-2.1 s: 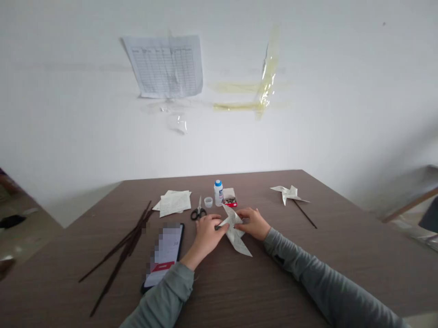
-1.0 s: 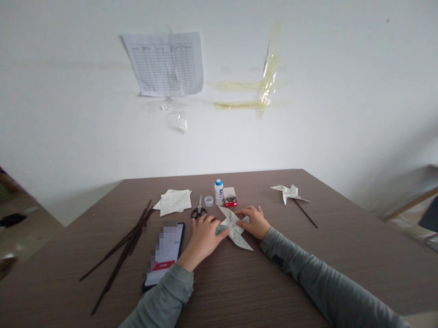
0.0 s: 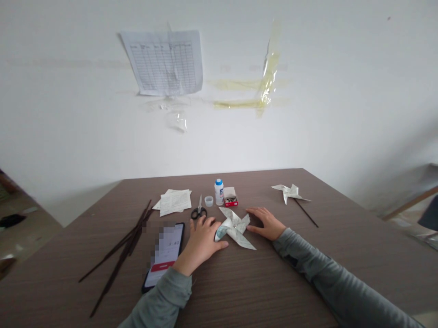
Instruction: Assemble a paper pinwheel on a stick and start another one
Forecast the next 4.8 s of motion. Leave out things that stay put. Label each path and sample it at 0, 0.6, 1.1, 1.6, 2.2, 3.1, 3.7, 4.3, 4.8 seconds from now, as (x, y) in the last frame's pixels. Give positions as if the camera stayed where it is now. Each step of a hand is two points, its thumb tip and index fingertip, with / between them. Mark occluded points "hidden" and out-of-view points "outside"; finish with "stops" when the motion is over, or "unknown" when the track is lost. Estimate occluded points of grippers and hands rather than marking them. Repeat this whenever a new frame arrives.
bunch of brown sticks: (129, 241) (129, 241) (129, 241) (142, 220) (144, 218) (136, 231) (136, 230) (138, 228) (139, 232)
left hand: (224, 244)/(224, 228) (214, 232)/(218, 222) (143, 219)/(146, 221) (137, 223)/(143, 227) (141, 218)/(144, 222) (144, 227)/(134, 234) (136, 232)/(131, 236) (137, 231)/(136, 236) (162, 219)/(159, 224)

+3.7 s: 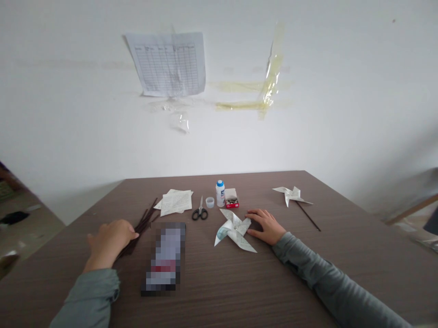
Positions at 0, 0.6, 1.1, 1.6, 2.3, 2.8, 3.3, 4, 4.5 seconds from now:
paper pinwheel head with green patch: (235, 230) (235, 230) (235, 230) (235, 230) (235, 230) (235, 229) (244, 229) (248, 223) (250, 230)
single brown stick: hidden hidden (164, 217) (202, 218) (209, 232) (209, 230) (212, 229) (218, 222) (221, 222)
left hand: (137, 233)/(132, 237) (138, 232)/(137, 237) (163, 220)/(160, 225) (201, 223)/(203, 227) (201, 234)/(204, 234) (202, 234)/(206, 239) (203, 231)/(210, 234) (212, 227)/(216, 229) (213, 227)/(219, 228)
right hand: (245, 233)/(242, 217) (245, 233)/(242, 218) (246, 232)/(242, 218) (248, 231)/(242, 218) (248, 221)/(243, 216) (237, 228)/(234, 222) (244, 227)/(244, 226) (251, 217)/(245, 220) (251, 221)/(248, 225)

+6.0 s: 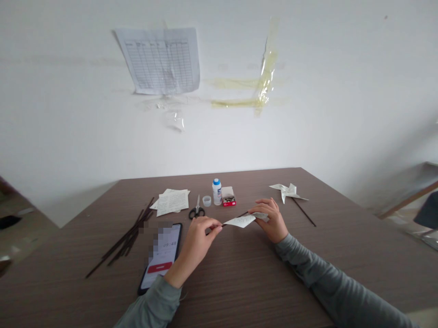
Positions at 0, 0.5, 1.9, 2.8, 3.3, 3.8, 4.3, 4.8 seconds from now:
paper pinwheel head with green patch: (246, 220) (247, 219) (247, 220) (240, 228) stops
single brown stick: (225, 223) (225, 224) (224, 221) (221, 230) (219, 235) stops
right hand: (250, 214)/(246, 214) (249, 214)/(245, 213) (250, 213)/(245, 215) (244, 229)/(241, 227) (243, 230)/(241, 231) stops

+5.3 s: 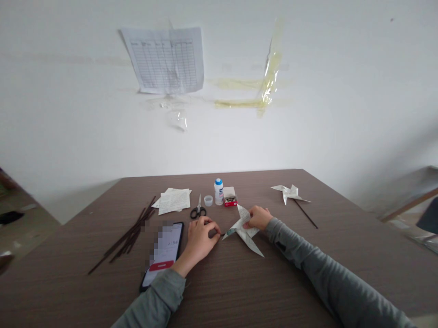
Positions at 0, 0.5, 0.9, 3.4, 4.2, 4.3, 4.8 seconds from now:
paper pinwheel head with green patch: (242, 227) (242, 227) (243, 227) (244, 227) (243, 219) (243, 218) (242, 210)
single brown stick: (222, 234) (223, 234) (224, 233) (224, 234) (226, 230) (226, 230) (230, 230)
right hand: (245, 228)/(242, 225) (244, 228)/(242, 224) (245, 228)/(243, 223) (244, 228)/(248, 227) (245, 220)/(244, 220) (245, 219)/(245, 219) unknown

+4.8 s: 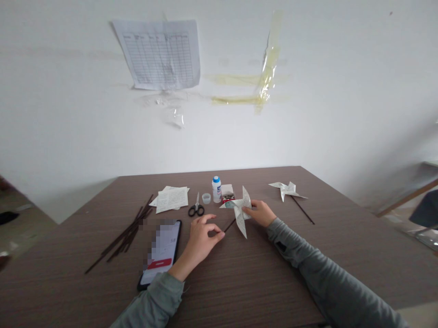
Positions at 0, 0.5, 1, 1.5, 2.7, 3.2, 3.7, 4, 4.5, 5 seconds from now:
paper pinwheel head with green patch: (239, 208) (235, 198) (233, 194) (240, 194) (251, 192) (251, 198) (253, 196) (259, 194) (273, 191) (279, 190)
single brown stick: (227, 228) (225, 228) (228, 226) (236, 229) (254, 221) (262, 224) (267, 220) (273, 217) (286, 212) (292, 206)
white paper pinwheel on a stick: (288, 190) (288, 190) (288, 190) (288, 190) (288, 190) (288, 190) (288, 190) (288, 190) (293, 190) (298, 189)
left hand: (219, 235)/(221, 237) (223, 231)/(225, 234) (226, 226)/(228, 229) (232, 230)/(235, 232) (234, 240)/(237, 237) (234, 247)/(239, 236) (233, 248)/(239, 236) (233, 248)/(238, 235) (233, 248)/(235, 234) (232, 249)/(235, 233)

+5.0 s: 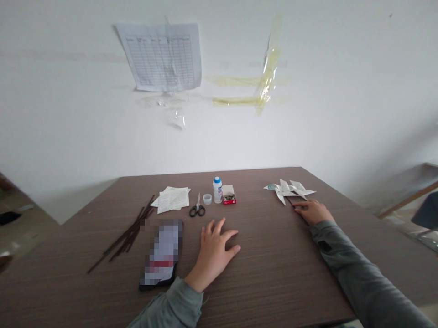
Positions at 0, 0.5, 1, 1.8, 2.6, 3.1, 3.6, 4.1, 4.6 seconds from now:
square printed paper sheet: (173, 200) (173, 200) (173, 200) (173, 200) (176, 194) (177, 195) (180, 197) (191, 216) (196, 220)
left hand: (235, 248)/(237, 233) (234, 247)/(237, 233) (233, 245)/(237, 231) (215, 229)/(220, 218) (184, 204)/(186, 204) (180, 204)/(182, 207) (179, 205)/(182, 212) (195, 229)/(202, 235) (205, 228)/(209, 222)
right hand: (296, 208)/(292, 206) (293, 202)/(289, 203) (242, 219)/(235, 211) (239, 223)/(233, 214) stops

